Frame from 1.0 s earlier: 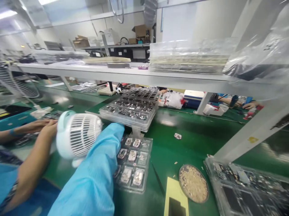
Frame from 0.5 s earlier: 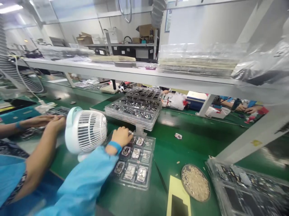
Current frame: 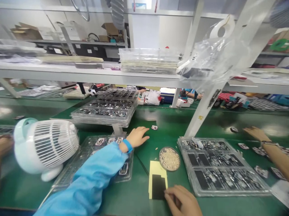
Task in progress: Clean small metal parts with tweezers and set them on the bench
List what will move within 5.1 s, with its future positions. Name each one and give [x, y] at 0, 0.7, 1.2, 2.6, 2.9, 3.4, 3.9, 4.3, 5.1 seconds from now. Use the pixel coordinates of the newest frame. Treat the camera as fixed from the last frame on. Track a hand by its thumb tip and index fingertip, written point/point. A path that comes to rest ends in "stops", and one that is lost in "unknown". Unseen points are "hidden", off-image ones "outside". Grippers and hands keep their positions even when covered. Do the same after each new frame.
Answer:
black tweezers: [142, 164] [160, 164] [175, 165] [174, 172] [175, 173] [173, 171] [217, 180] [224, 181] [175, 173]
small purple-rimmed metal casing: [154, 127] [150, 137] [157, 174] [157, 177] [157, 177] [157, 177] [158, 173] [159, 178] [163, 174]
small circuit board: hidden hidden hidden hidden hidden hidden hidden [215, 179] [163, 172]
left hand: [147, 136]/[149, 128] [155, 143]/[154, 134] [159, 172]/[163, 171] [157, 173]/[163, 172] [158, 173]/[163, 172] [159, 170]/[163, 169] [161, 172]/[161, 166] [165, 172]/[162, 175] [160, 179]/[166, 165]
right hand: [164, 192]/[162, 194] [157, 160]/[161, 163] [170, 170]/[171, 169] [168, 175]/[167, 171] [168, 177]/[167, 172] [167, 175]/[168, 173] [208, 180]/[202, 180] [214, 179]/[221, 183] [166, 175]/[168, 183]

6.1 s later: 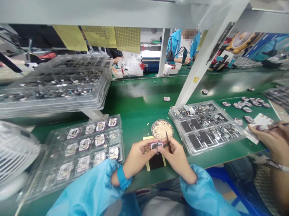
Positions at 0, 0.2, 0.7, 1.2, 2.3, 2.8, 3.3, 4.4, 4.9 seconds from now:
black tweezers: [168, 142] [163, 142] [164, 140] [164, 145] [176, 141] [168, 141] [172, 143] [168, 145] [208, 122]
small purple-rimmed metal casing: [157, 146] [157, 146] [156, 144] [154, 145] [129, 104] stops
small purple-rimmed metal casing: [167, 99] [167, 99] [167, 99] [167, 99] [162, 101] [148, 148] [147, 149] [147, 149] [148, 143]
left hand: [158, 149]/[159, 140] [158, 150]/[160, 142] [156, 147]/[160, 143] [153, 147]/[158, 141] [166, 103]/[162, 101] [153, 145]/[155, 143] [150, 146]/[154, 144] [148, 148]/[155, 143] [152, 140]/[151, 136]
right hand: [158, 147]/[161, 143] [156, 147]/[158, 145] [155, 144]/[160, 145] [158, 147]/[157, 144] [174, 138]/[168, 145] [162, 143]/[163, 142] [164, 146]/[165, 145] [159, 149]/[161, 147] [196, 123]/[191, 123]

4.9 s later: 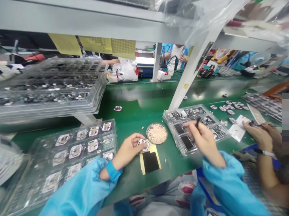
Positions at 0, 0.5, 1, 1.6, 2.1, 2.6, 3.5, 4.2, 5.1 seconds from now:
black tweezers: [197, 124] [188, 112] [162, 154] [175, 144] [167, 147] [165, 153] [164, 145] [164, 143] [157, 143]
small purple-rimmed metal casing: [144, 145] [147, 151] [149, 162] [152, 153] [151, 151] [151, 149] [152, 148] [152, 146] [151, 146]
small circuit board: hidden hidden hidden [161, 147] [154, 151] [152, 151] [153, 149] [152, 146] hidden
left hand: [147, 143]/[146, 139] [153, 146]/[149, 147] [155, 148]/[154, 159] [152, 150]/[156, 147] [154, 148]/[154, 145] [148, 143]/[152, 142] [153, 153]/[156, 142] [154, 152]/[154, 141] [151, 148]/[154, 142]
right hand: [187, 125]/[183, 125] [183, 114]/[186, 115] [156, 154]/[153, 151] [165, 145]/[165, 148] [158, 150]/[159, 148] [157, 153]/[158, 157] [157, 148]/[159, 153] [154, 147]/[156, 143] [151, 147]/[152, 147]

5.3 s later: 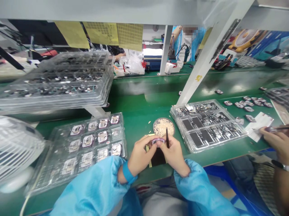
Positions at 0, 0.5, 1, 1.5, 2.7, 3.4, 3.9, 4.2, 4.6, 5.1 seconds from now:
black tweezers: [168, 138] [175, 135] [165, 143] [161, 139] [183, 143] [169, 141] [173, 140] [178, 145] [174, 147] [173, 148]
small purple-rimmed metal casing: [158, 141] [156, 143] [153, 145] [150, 142] [128, 108] stops
small purple-rimmed metal casing: [115, 119] [115, 119] [115, 119] [115, 119] [115, 119] [114, 119] [151, 146] stops
left hand: [157, 144]/[161, 138] [156, 143]/[160, 136] [155, 144]/[160, 135] [152, 139]/[156, 133] [115, 123]/[117, 116] [114, 118]/[115, 113] [150, 145]/[155, 142] [154, 146]/[156, 143] stops
right hand: [158, 141]/[160, 144] [166, 134]/[164, 134] [161, 144]/[157, 141] [160, 139]/[158, 139] [173, 145]/[170, 144] [164, 144]/[164, 142] [166, 143]/[167, 142] [170, 145]/[170, 144] [165, 148]/[164, 146] [165, 148]/[163, 147]

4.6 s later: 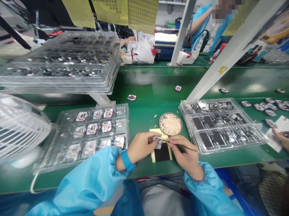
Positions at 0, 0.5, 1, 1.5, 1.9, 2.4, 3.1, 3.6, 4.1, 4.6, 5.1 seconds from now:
black tweezers: [181, 145] [179, 146] [179, 143] [179, 141] [218, 133] [205, 100] [200, 121] [175, 143] [180, 146] [180, 143] [180, 142]
small purple-rimmed metal casing: [157, 142] [157, 142] [158, 141] [158, 142] [160, 142] [159, 147] [162, 154] [157, 154] [161, 143] [163, 141] [163, 140]
small circuit board: hidden hidden hidden hidden hidden hidden [188, 117] [164, 141] [160, 146] [161, 142] [162, 140]
left hand: [157, 140]/[161, 137] [157, 140]/[161, 137] [158, 138]/[162, 134] [158, 136]/[162, 132] [161, 141]/[161, 134] [164, 142]/[159, 140] [166, 140]/[167, 144] [163, 137]/[163, 145] [162, 136]/[162, 136] [160, 135]/[164, 135] [162, 146]/[164, 133]
right hand: [171, 144]/[171, 143] [170, 145]/[169, 144] [170, 144]/[170, 142] [170, 142]/[169, 141] [205, 129]/[197, 128] [200, 104]/[203, 104] [189, 120]/[189, 118] [168, 140]/[167, 138] [165, 147]/[166, 151] [166, 142]/[167, 149] [167, 141]/[168, 149]

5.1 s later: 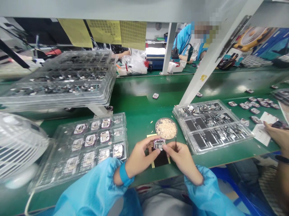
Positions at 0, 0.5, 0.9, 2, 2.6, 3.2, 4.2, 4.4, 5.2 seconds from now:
black tweezers: [176, 145] [176, 145] [175, 143] [169, 139] [173, 136] [167, 142] [181, 141] [174, 145] [169, 139]
small purple-rimmed metal casing: [159, 144] [158, 144] [159, 143] [158, 141] [157, 143] [156, 144] [139, 115] [137, 112] [126, 102]
small purple-rimmed metal casing: [155, 96] [155, 96] [155, 96] [155, 96] [155, 96] [155, 96] [155, 96] [155, 96] [151, 148]
left hand: [159, 150]/[161, 138] [159, 149]/[160, 138] [159, 148]/[160, 137] [158, 144]/[160, 138] [158, 144]/[158, 139] [156, 144]/[160, 138] [137, 113]/[139, 111] [140, 101]/[135, 98] [154, 144]/[157, 143]
right hand: [163, 145]/[166, 153] [163, 144]/[165, 149] [163, 144]/[166, 150] [158, 141]/[161, 145] [166, 134]/[162, 137] [160, 143]/[160, 141] [175, 138]/[171, 138] [172, 146]/[172, 149] [168, 139]/[167, 138]

